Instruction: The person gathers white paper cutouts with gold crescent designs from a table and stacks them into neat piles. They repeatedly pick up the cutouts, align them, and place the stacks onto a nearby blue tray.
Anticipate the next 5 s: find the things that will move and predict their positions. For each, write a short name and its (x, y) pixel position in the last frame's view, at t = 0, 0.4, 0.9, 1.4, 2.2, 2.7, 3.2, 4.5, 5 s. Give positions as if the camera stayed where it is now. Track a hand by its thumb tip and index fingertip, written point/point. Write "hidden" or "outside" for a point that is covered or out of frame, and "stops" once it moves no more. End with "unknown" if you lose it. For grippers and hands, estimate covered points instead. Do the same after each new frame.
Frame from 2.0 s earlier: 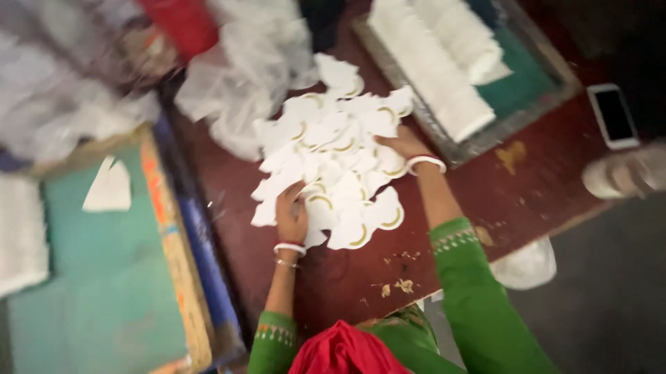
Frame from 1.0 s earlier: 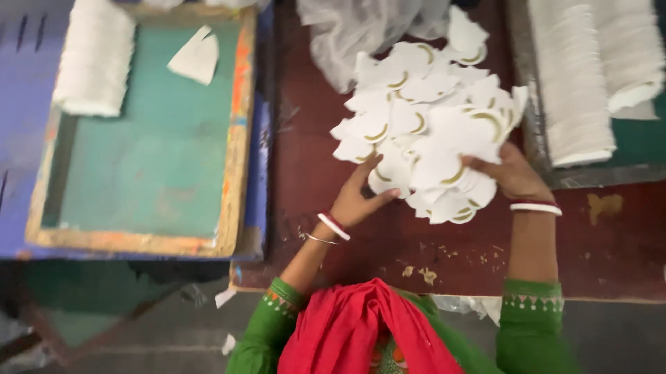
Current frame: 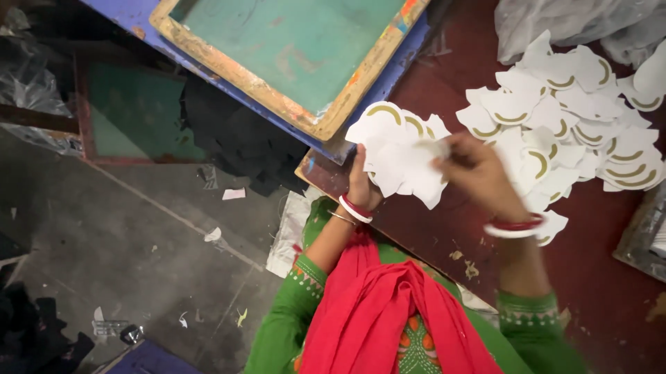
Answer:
bunch of white cutouts with gold crescents: (398, 154) (406, 132) (421, 162) (416, 160) (405, 132) (358, 113) (343, 111) (395, 137) (404, 135)
left hand: (364, 147)/(397, 138) (355, 140)/(402, 130) (390, 155)/(418, 146) (378, 144)/(406, 135) (363, 125)/(389, 113) (300, 123)/(329, 101) (287, 120)/(316, 97) (388, 153)/(384, 123) (389, 156)/(381, 120)
right hand: (438, 159)/(441, 145) (408, 163)/(418, 146) (416, 128)/(414, 101) (442, 107)/(451, 93) (593, 105)/(613, 87) (456, 132)/(452, 105) (491, 109)/(496, 105) (398, 118)/(395, 91) (411, 134)/(409, 107)

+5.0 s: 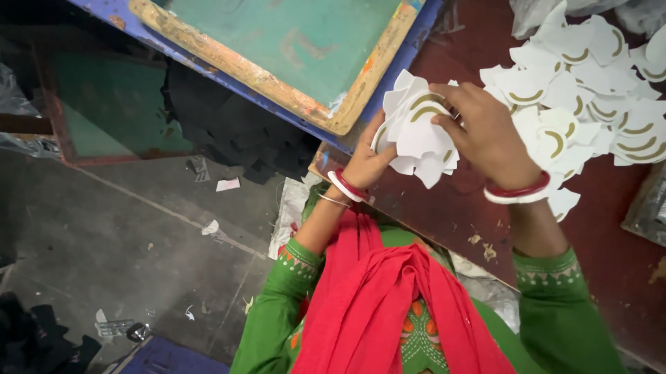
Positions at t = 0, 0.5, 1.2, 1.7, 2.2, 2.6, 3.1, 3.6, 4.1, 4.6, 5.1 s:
bunch of white cutouts with gold crescents: (418, 127) (417, 123) (424, 122) (418, 133) (412, 123) (415, 96) (429, 97) (419, 93) (408, 88) (419, 98) (441, 94)
left hand: (399, 148)/(388, 110) (398, 145)/(387, 104) (393, 130)/(393, 101) (350, 95)/(410, 93) (336, 95)/(399, 89) (397, 110)/(393, 85) (416, 121)/(403, 89) (413, 117)/(401, 87) (376, 102)/(387, 90) (380, 113)/(392, 98) (388, 112)/(402, 101)
right hand: (431, 126)/(429, 97) (506, 120)/(512, 107) (522, 115)/(532, 101) (401, 145)/(388, 133) (396, 135)/(390, 124) (579, 72)/(589, 55) (470, 107)/(477, 98) (484, 133)/(495, 104) (506, 135)/(513, 125) (440, 115)/(466, 98) (468, 110)/(467, 97)

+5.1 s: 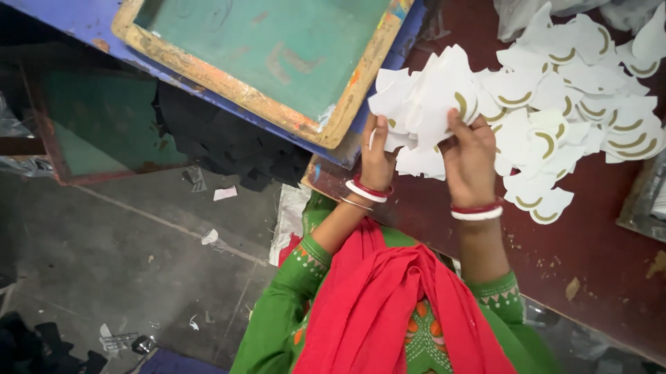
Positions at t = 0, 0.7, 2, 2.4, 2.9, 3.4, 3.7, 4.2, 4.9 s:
bunch of white cutouts with gold crescents: (432, 99) (428, 105) (436, 110) (424, 107) (445, 105) (503, 88) (462, 159) (426, 152) (425, 151)
left hand: (379, 119)/(393, 107) (372, 116)/(393, 108) (398, 120)/(414, 113) (398, 128)/(403, 110) (396, 112)/(394, 89) (396, 114)/(397, 87) (372, 98)/(404, 85) (363, 90)/(402, 79) (374, 132)/(367, 86)
right hand: (459, 115)/(457, 101) (454, 133)/(450, 116) (444, 125)/(436, 110) (434, 123)/(431, 109) (472, 124)/(465, 116) (521, 112)/(517, 102) (478, 163)/(478, 139) (453, 163)/(447, 138) (441, 139)/(437, 101)

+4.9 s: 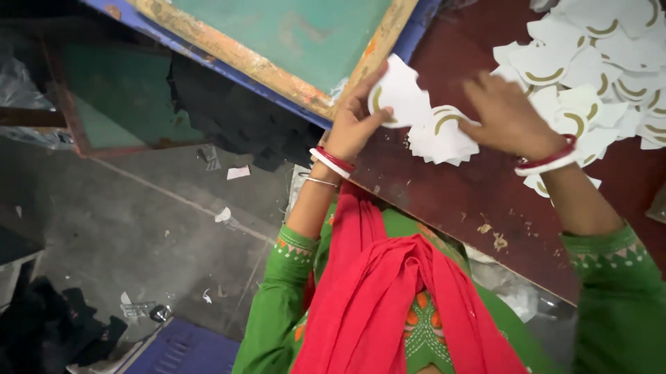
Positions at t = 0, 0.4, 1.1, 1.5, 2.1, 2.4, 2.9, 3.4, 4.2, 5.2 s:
bunch of white cutouts with gold crescents: (442, 135) (450, 131) (443, 134) (442, 133) (446, 133) (458, 141) (482, 122) (479, 103) (474, 102) (470, 100)
left hand: (390, 112)/(385, 64) (440, 132)/(456, 43) (427, 149)/(425, 91) (429, 149)/(430, 81) (429, 148)/(443, 87) (432, 154)/(449, 95) (467, 140)/(471, 70) (464, 129)/(473, 69) (457, 110)/(462, 85) (445, 118)/(457, 69)
right hand: (460, 122)/(458, 82) (475, 127)/(483, 86) (450, 144)/(468, 102) (447, 152)/(460, 118) (448, 155)/(462, 129) (460, 155)/(475, 122) (471, 126)/(493, 100) (476, 120)/(492, 92) (473, 115)/(481, 90) (471, 109)/(478, 88)

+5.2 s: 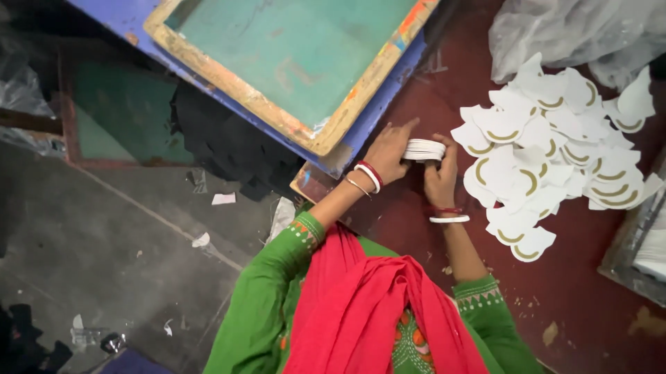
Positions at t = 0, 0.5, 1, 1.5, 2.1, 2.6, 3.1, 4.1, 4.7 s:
bunch of white cutouts with gold crescents: (425, 151) (423, 149) outside outside outside stops
bunch of white cutouts with gold crescents: hidden hidden hidden hidden hidden hidden (559, 205) (636, 214) outside
left hand: (406, 163)/(416, 121) (403, 159)/(415, 134) (255, 124)/(222, 91) (239, 125)/(216, 95) (281, 131)/(265, 93) (456, 201)/(462, 157) (506, 202)/(509, 171) (520, 224)/(517, 173) (548, 273)/(557, 218)
right hand: (429, 158)/(436, 140) (428, 165)/(435, 136) outside outside (355, 67)/(377, 39) (531, 224)/(552, 221) (548, 200)/(566, 205) (654, 213)/(663, 205) outside

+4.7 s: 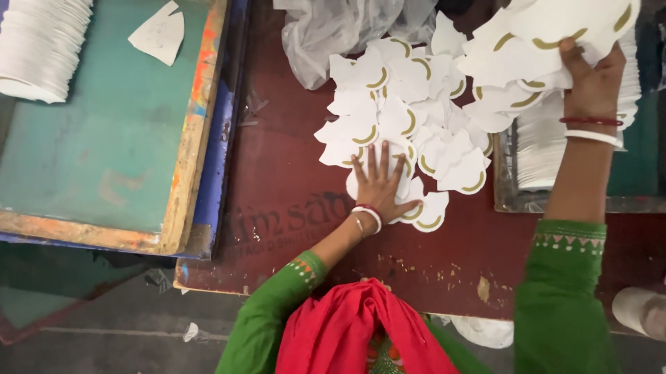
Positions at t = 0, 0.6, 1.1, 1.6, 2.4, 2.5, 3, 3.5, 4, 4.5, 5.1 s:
bunch of white cutouts with gold crescents: (541, 47) (336, 208) (255, 211) (257, 202) (230, 213) (230, 211) (239, 209) (228, 215) (211, 227) (214, 228) (216, 221)
left hand: (421, 205)/(401, 152) (297, 234)/(325, 192) (249, 224)/(253, 208) (230, 217)/(242, 198) (203, 244)/(229, 207) (203, 242)/(229, 205) (205, 241)/(227, 205) (219, 241)/(226, 210) (232, 241)/(238, 220) (188, 256)/(220, 214) (211, 237)/(230, 210)
right hand: (557, 47)/(574, 23) (338, 191)/(337, 176) (258, 175)/(253, 151) (298, 177)/(307, 163) (241, 217)/(249, 184) (235, 226)/(234, 197) (263, 246)/(253, 242) (289, 192)/(281, 156) (214, 231)/(223, 214) (219, 251)/(210, 238) (231, 242)/(235, 223)

